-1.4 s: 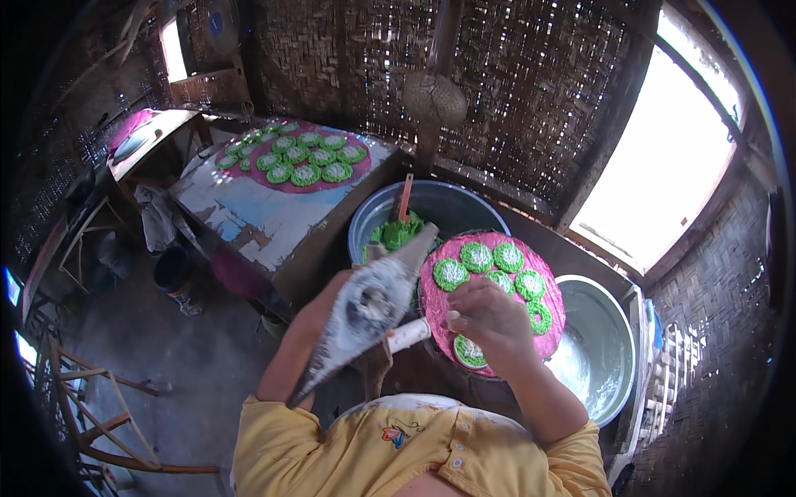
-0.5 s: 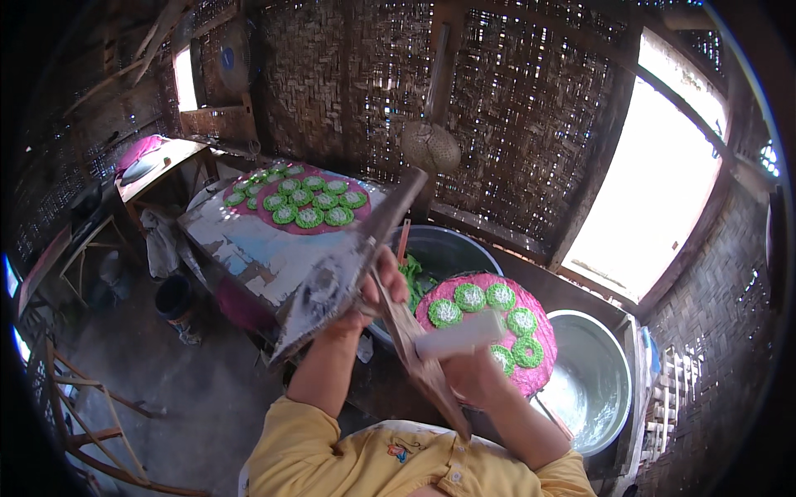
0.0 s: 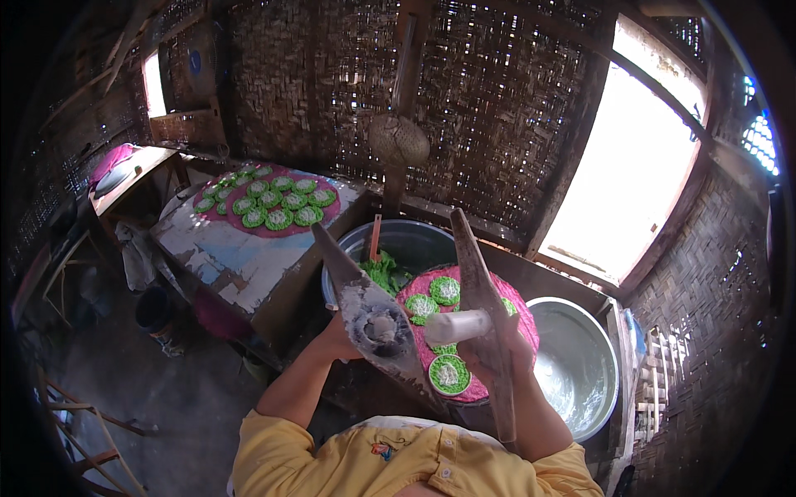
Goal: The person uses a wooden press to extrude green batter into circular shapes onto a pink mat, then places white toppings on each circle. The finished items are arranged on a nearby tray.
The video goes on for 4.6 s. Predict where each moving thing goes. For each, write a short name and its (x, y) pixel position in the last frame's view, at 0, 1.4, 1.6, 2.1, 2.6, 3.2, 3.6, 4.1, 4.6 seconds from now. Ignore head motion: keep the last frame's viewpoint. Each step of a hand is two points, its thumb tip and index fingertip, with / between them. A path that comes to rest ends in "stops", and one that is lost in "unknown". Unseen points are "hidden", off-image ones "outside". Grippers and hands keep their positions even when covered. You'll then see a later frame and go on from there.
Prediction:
wooden press barrel half with white residue: (378, 327) (533, 304) (541, 315) (534, 338) (527, 340) (527, 302) (367, 345) (302, 400) (322, 386)
wooden press plunger with white residue: (486, 326) (572, 304) (579, 310) (555, 331) (546, 334) (556, 302) (343, 326) (292, 383) (343, 398)
white ring mold: (449, 374) (449, 374) (449, 374) (449, 374) (449, 374) (449, 374) (449, 374) (446, 378) (475, 439)
left hand: (390, 352)/(401, 311) (520, 322)/(535, 290) (507, 196)/(549, 204) (496, 241)/(523, 247) (487, 246)/(512, 254) (479, 200)/(515, 213) (394, 322)/(384, 303) (292, 379)/(297, 368) (324, 391)/(315, 382)
right hand: (524, 316)/(470, 308) (570, 342)/(535, 339) (600, 341)/(551, 358) (576, 342)/(557, 364) (567, 347)/(558, 369) (566, 334)/(544, 337) (476, 371)/(477, 363) (471, 375)/(477, 377) (486, 440)/(487, 446)

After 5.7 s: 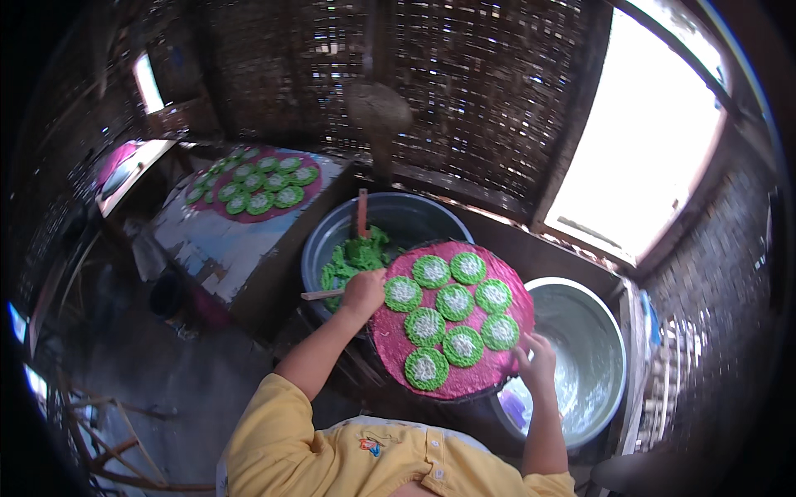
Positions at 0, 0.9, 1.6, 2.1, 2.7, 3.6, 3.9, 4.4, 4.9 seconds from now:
wooden press barrel half with white residue: (345, 354) (345, 354) (345, 354) (345, 354) (345, 354) (345, 354) (345, 354) (345, 354) (326, 344)
round pink mat with green rounds: (451, 321) (473, 312) (221, 188) (202, 202) stops
round pink woven mat: hidden (208, 293) (208, 293) (208, 293) (152, 310) (260, 201) (419, 248) (454, 317) (448, 315)
left hand: (383, 280)/(384, 274) (419, 263)/(419, 265) (171, 189)/(173, 189) (178, 277)/(175, 287) (153, 307)/(157, 310) (224, 249)/(233, 252) (382, 299)/(384, 308) (323, 342)/(326, 349) (323, 357)/(317, 344)
right hand: (517, 350)/(527, 333) (554, 327)/(557, 296) (267, 153)/(267, 137) (250, 189)/(246, 177) (228, 242)/(235, 230) (338, 194)/(340, 144) (502, 302)/(538, 262) (514, 355)/(550, 317) (471, 431)/(471, 427)

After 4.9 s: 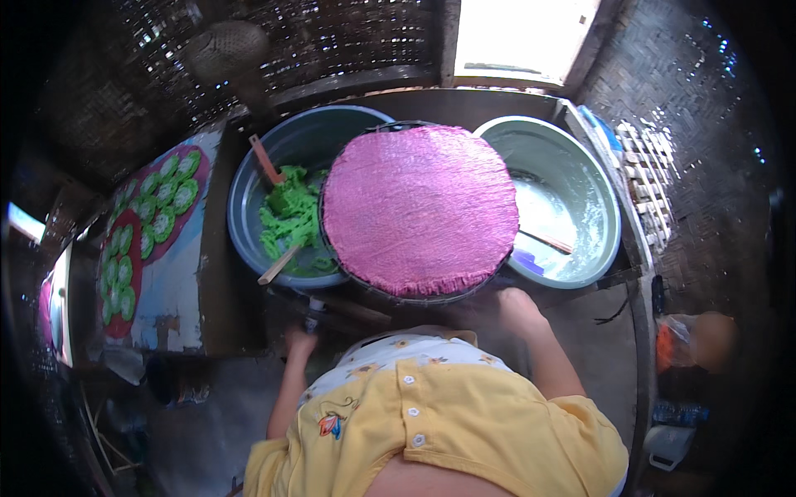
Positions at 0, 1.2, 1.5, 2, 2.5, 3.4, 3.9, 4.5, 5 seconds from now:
wooden press barrel half with green batter: hidden hidden hidden (485, 339) (336, 238) (187, 239) (102, 286) (116, 283) (116, 285)
wooden press plunger with green batter: hidden hidden hidden (496, 327) (366, 229) (399, 201) (190, 223) (182, 233) (176, 231)
round pink woven mat: (420, 210) (420, 210) (420, 210) (420, 210) (420, 210) (420, 210) (420, 210) (445, 187) (454, 187)
white ring mold: hidden (388, 249) (419, 225) stops
flat wooden spatula: (280, 263) (280, 263) (280, 263) (280, 263) (280, 263) (280, 263) (280, 263) (280, 263) (308, 239)
round lattice basket tray: (418, 214) (418, 214) (418, 214) (418, 214) (418, 214) (418, 214) (418, 214) (442, 189) (453, 190)
left hand: (321, 327)/(308, 319) (317, 313)/(302, 308) (331, 315)/(315, 306) (321, 339)/(316, 319) (354, 271)/(333, 238) (199, 270)/(185, 250) (98, 291)/(106, 260) (110, 286)/(115, 267) (106, 289)/(115, 266)
right hand: (502, 308)/(499, 304) (422, 273)/(413, 263) (480, 320)/(480, 307) (511, 359)/(513, 327) (412, 297)/(386, 296) (353, 90)/(369, 4) (275, 270)/(268, 233) (384, 248)/(385, 239) (324, 260)/(328, 244)

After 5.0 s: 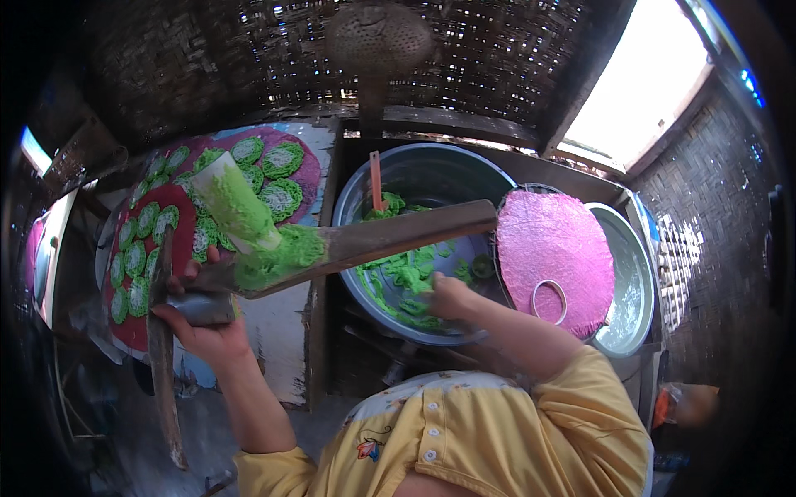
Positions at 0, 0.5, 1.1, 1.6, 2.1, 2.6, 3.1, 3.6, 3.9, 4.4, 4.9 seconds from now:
wooden press barrel half with green batter: (170, 311) (161, 317) (161, 322) (162, 322) (160, 319) (153, 334) (396, 356) (408, 331) (352, 317) (416, 323) (379, 316)
wooden press plunger with green batter: (286, 255) (286, 269) (295, 284) (306, 296) (298, 269) (286, 295) (382, 419) (416, 402) (386, 383) (415, 391) (389, 387)
flat wooden spatula: (423, 287) (437, 194) (415, 195) (418, 209) (425, 231) (454, 257) (539, 330) (558, 363) (621, 376) (508, 336) (525, 367)
left hand: (152, 312)/(173, 281) (148, 321)/(169, 288) (145, 327)/(167, 293) (143, 330)/(162, 296) (156, 316)/(172, 285) (167, 327)/(163, 295) (401, 377)/(400, 335) (422, 347)/(405, 308) (388, 340)/(361, 298) (428, 343)/(412, 311) (389, 342)/(357, 295)
right hand: (423, 307)/(423, 290) (457, 195)/(454, 188) (437, 187)/(421, 189) (431, 213)/(420, 214) (434, 235)/(432, 237) (463, 258)/(467, 251) (571, 316)/(541, 313) (498, 384)/(481, 387) (623, 345)/(630, 334) (526, 352)/(527, 314) (572, 346)/(567, 347)

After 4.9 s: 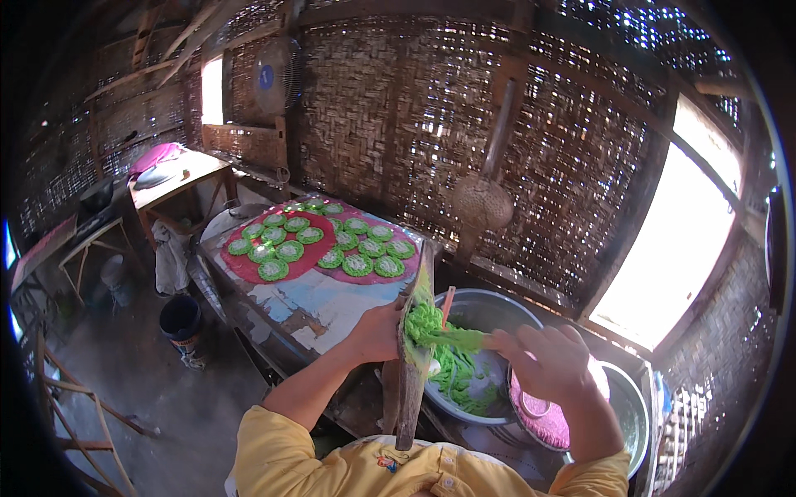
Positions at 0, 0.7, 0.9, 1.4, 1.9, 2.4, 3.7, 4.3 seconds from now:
wooden press barrel half with green batter: (418, 328) (429, 325) (412, 308) (370, 303) (357, 315) (479, 393) (594, 375) (577, 386)
wooden press plunger with green batter: (396, 379) (425, 376) (429, 380) (405, 375) (455, 389) (572, 390) (633, 357) (614, 368)
flat wooden spatula: (483, 340) (480, 323) (461, 347) (456, 350) (445, 348) (436, 346) stops
left hand: (414, 346)/(413, 311) (429, 330)/(425, 310) (421, 322)/(421, 303) (388, 320)/(387, 303) (389, 351)/(399, 330) (485, 412)/(497, 392) (575, 290)/(626, 256) (575, 325)/(589, 290)
right hand: (516, 351)/(508, 337) (498, 346)/(501, 330) (476, 364)/(476, 349) (472, 363)/(473, 353) (493, 366)/(445, 369) (549, 417)/(585, 342) (655, 413)/(587, 409) (642, 403)/(586, 421)

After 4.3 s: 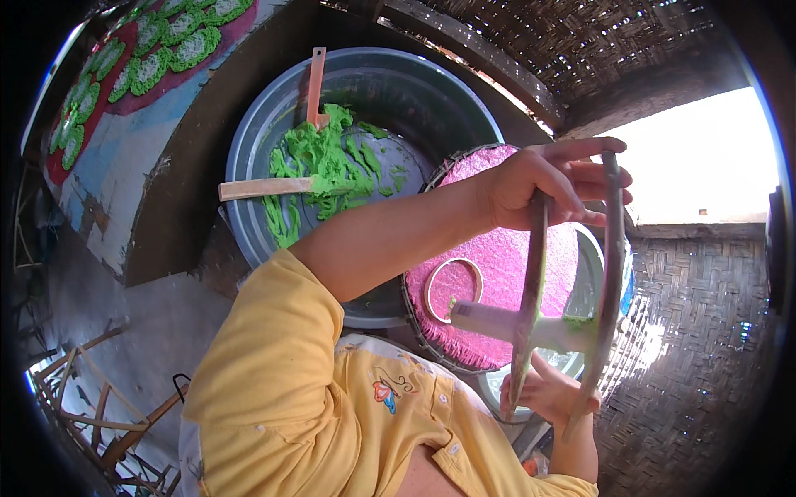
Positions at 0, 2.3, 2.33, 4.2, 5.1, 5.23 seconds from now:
wooden press barrel half with green batter: (527, 321) (388, 259) (369, 250) (520, 252) (516, 216) (524, 230)
wooden press plunger with green batter: (599, 333) (351, 201) (328, 200) (569, 257) (544, 208) (549, 225)
left hand: (571, 205)/(623, 139) (401, 235)/(424, 206) (383, 228)/(405, 201) (511, 14)/(585, 61) (458, 21)/(521, 41) (462, 40)/(517, 66)
right hand: (600, 402)/(524, 349) (487, 299)/(490, 286) (484, 298)/(488, 292) (590, 308)/(513, 291) (562, 256)/(540, 276) (565, 271)/(543, 291)

